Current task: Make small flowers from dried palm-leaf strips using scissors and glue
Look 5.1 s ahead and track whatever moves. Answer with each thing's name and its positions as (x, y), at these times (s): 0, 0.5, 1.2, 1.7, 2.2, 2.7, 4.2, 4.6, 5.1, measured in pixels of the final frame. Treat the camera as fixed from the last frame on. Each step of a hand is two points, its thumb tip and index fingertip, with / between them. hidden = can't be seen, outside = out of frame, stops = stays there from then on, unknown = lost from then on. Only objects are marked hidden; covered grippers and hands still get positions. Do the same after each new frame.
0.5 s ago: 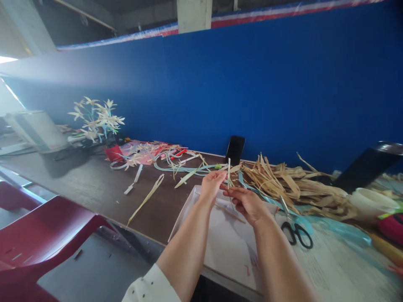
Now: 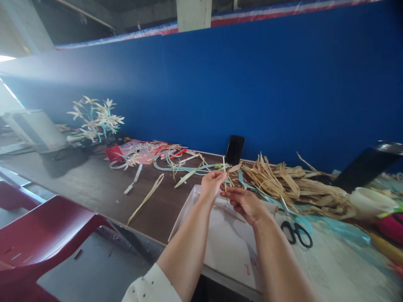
small folded palm-leaf strip piece: (225, 174) (221, 176) (234, 179) (244, 185) (246, 184) (245, 185) (238, 181) stops
left hand: (226, 173)/(225, 176) (221, 171)/(220, 174) (234, 180)/(235, 182) (240, 189)/(239, 191) (241, 189)/(238, 192) (241, 188)/(238, 191) (236, 185)/(235, 186) stops
right hand: (225, 194)/(224, 190) (224, 194)/(220, 191) (238, 179)/(236, 178) (248, 177)/(250, 178) (252, 178)/(253, 178) (247, 178)/(248, 179) (239, 183)/(237, 183) (238, 185)/(236, 185) (239, 181)/(238, 182)

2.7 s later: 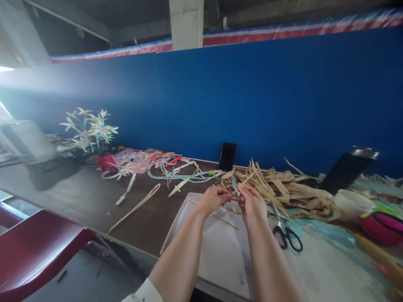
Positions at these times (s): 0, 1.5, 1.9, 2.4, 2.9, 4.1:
small folded palm-leaf strip piece: (237, 191) (230, 187) stops
right hand: (239, 184)/(240, 185) (231, 189)/(229, 189) (230, 191)/(229, 192) (230, 187)/(231, 188) (234, 186)/(235, 187) (230, 187)/(229, 186)

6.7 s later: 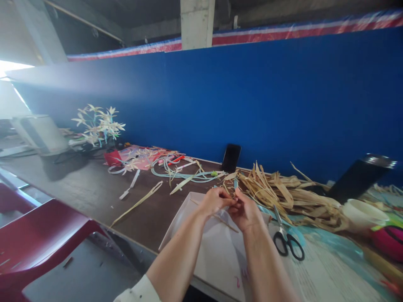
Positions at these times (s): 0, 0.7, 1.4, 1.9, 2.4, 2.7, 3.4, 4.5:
left hand: (238, 202)/(230, 200) (234, 195)/(228, 197) (234, 200)/(235, 203) (238, 203)/(229, 202) (240, 200)/(237, 204) (236, 194)/(232, 199) (232, 201)/(233, 203) (231, 196)/(233, 198)
right hand: (237, 186)/(238, 195) (231, 190)/(230, 189) (233, 189)/(237, 196) (232, 189)/(239, 196) (236, 188)/(240, 196) (239, 185)/(233, 189) (235, 190)/(239, 193) (240, 192)/(241, 195)

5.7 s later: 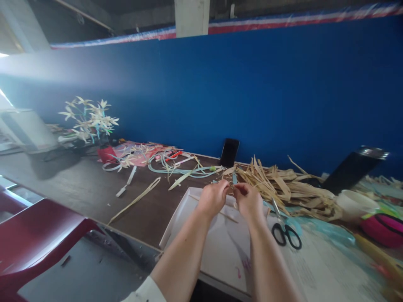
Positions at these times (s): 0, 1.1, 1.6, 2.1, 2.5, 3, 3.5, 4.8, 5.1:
left hand: (228, 187)/(229, 190) (228, 184)/(226, 190) (229, 182)/(228, 181) (228, 185)/(228, 187) stops
right hand: (235, 188)/(233, 188) (230, 186)/(226, 184) (232, 184)/(231, 186) (231, 187)/(230, 189) (231, 186)/(231, 189) (228, 185)/(229, 188) (227, 185)/(227, 185) (231, 185)/(232, 186) (228, 188)/(231, 186)

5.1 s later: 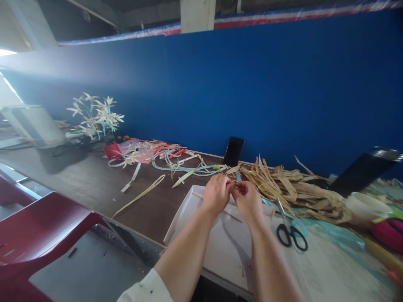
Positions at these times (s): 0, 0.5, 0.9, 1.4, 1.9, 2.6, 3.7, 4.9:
small folded palm-leaf strip piece: (234, 185) (225, 177) (231, 180) (237, 185) (241, 188) (239, 183) (236, 181) (241, 187)
left hand: (232, 183)/(231, 185) (223, 175)/(223, 179) (229, 177)/(229, 182) (234, 185)/(234, 187) (239, 189)/(237, 192) (239, 185)/(238, 190) (235, 183)/(239, 188) (240, 187)/(243, 190)
right hand: (233, 187)/(236, 185) (252, 181)/(254, 180) (234, 181)/(234, 179) (243, 179)/(242, 182) (253, 178)/(251, 181) (242, 179)/(238, 178) (238, 181)/(236, 180) (244, 180)/(243, 180)

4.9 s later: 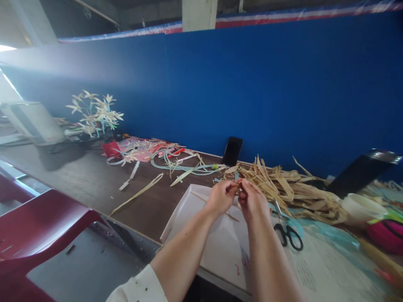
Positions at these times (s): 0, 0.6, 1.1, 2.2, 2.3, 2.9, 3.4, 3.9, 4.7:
small folded palm-leaf strip piece: (239, 186) (242, 188) (235, 183) (236, 184) (237, 183) (236, 183) (236, 184) (226, 187) (224, 185)
left hand: (238, 187)/(240, 189) (240, 192)/(241, 197) (234, 187)/(237, 192) (236, 189)/(239, 192) (236, 187)/(238, 190) (237, 186)/(237, 191) (232, 185)/(234, 189) (226, 179)/(225, 185) (225, 178)/(224, 183)
right hand: (242, 179)/(240, 180) (246, 181)/(244, 181) (235, 181)/(233, 180) (238, 180)/(237, 179) (238, 179)/(235, 178) (236, 182)/(235, 179) (238, 180)/(237, 179) (225, 187)/(223, 186) (223, 188)/(220, 191)

